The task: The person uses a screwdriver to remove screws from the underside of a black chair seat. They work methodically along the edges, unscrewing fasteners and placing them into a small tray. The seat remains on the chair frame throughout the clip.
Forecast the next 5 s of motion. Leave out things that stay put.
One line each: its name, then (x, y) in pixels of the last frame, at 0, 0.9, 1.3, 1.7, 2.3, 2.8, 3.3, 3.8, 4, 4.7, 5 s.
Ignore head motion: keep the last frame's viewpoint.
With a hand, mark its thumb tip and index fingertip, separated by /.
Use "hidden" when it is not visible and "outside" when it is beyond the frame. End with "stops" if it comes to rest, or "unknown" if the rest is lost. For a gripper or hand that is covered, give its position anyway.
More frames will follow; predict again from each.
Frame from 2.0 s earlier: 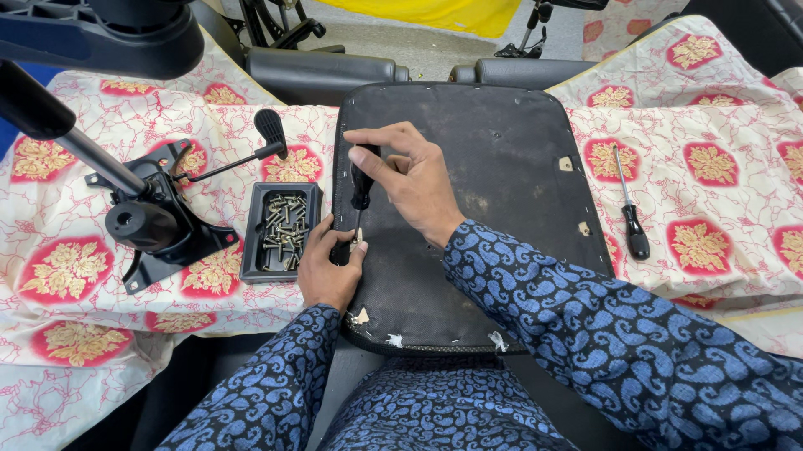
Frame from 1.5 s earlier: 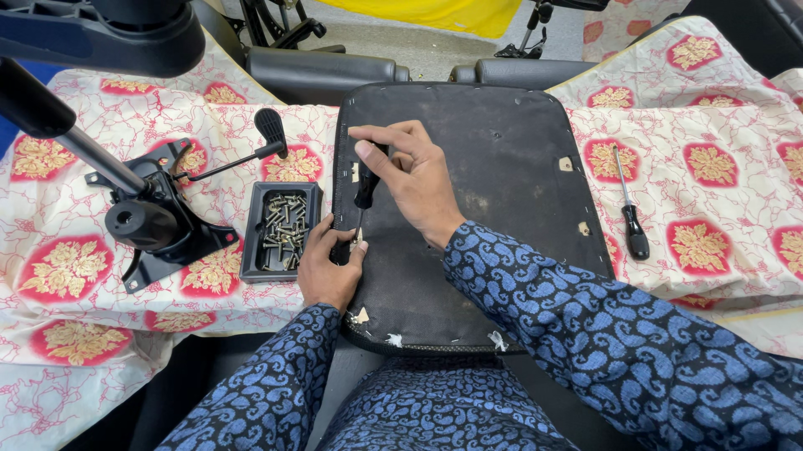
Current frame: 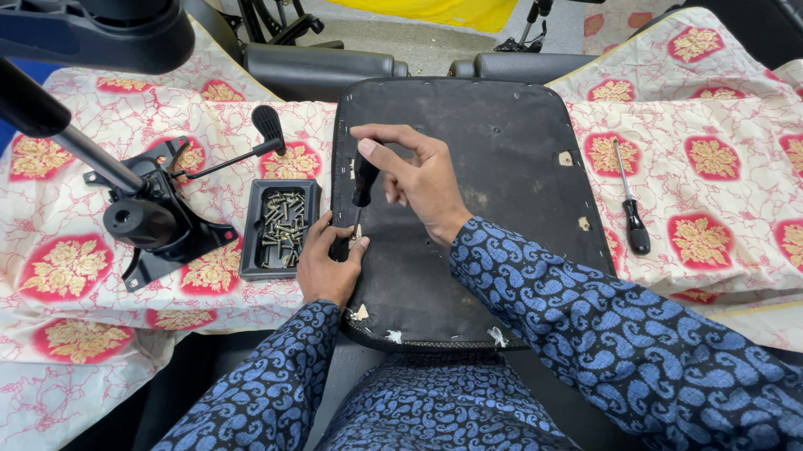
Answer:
right hand: (368, 149)/(355, 137) (376, 146)/(361, 135) (374, 147)/(360, 133) (356, 152)/(348, 134) (352, 161)/(343, 138) (352, 151)/(344, 135) (351, 151)/(351, 137) (352, 148)/(347, 130) (357, 152)/(346, 135) (364, 142)/(352, 127) (359, 147)/(353, 126)

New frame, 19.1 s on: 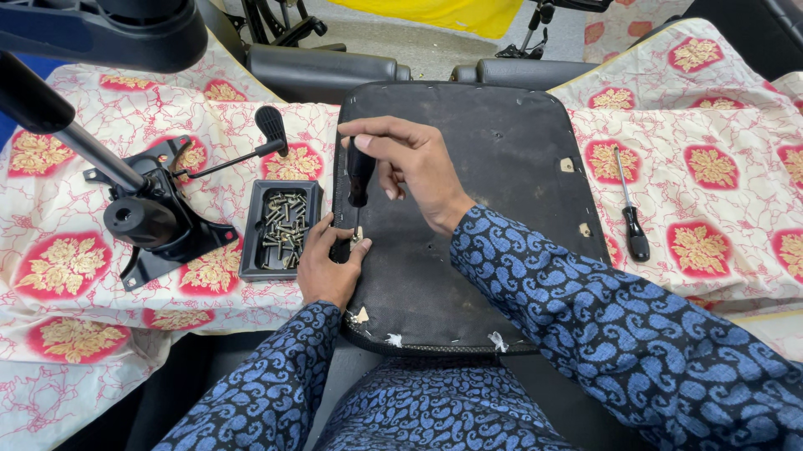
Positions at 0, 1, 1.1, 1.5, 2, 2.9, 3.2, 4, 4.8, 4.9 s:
right hand: (365, 141)/(346, 134) (348, 142)/(338, 130) (356, 143)/(342, 135) (356, 145)/(344, 130) (358, 144)/(346, 129) (360, 147)/(347, 130) (353, 143)/(346, 125) (359, 141)/(347, 130) (359, 146)/(344, 127) (364, 141)/(345, 127)

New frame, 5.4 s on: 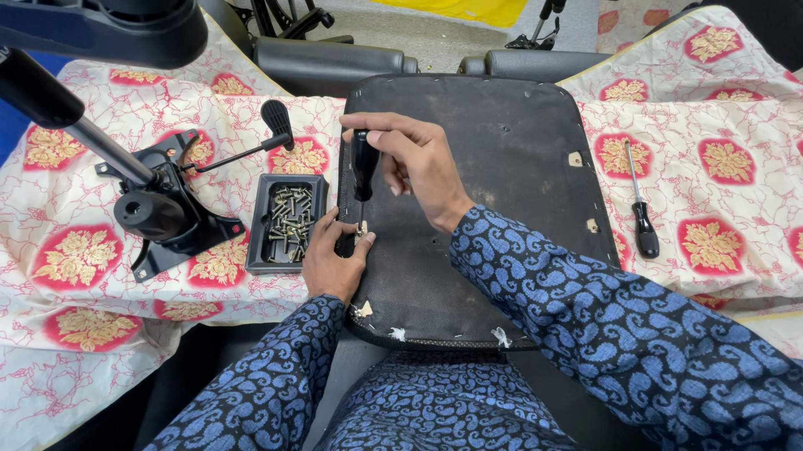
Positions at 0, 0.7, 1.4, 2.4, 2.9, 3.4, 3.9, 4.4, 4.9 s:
right hand: (373, 135)/(348, 125) (360, 155)/(352, 142) (356, 158)/(344, 139) (355, 147)/(342, 131) (364, 146)/(342, 133) (358, 146)/(338, 136) (362, 140)/(346, 126) (365, 137)/(352, 127) (347, 143)/(341, 129)

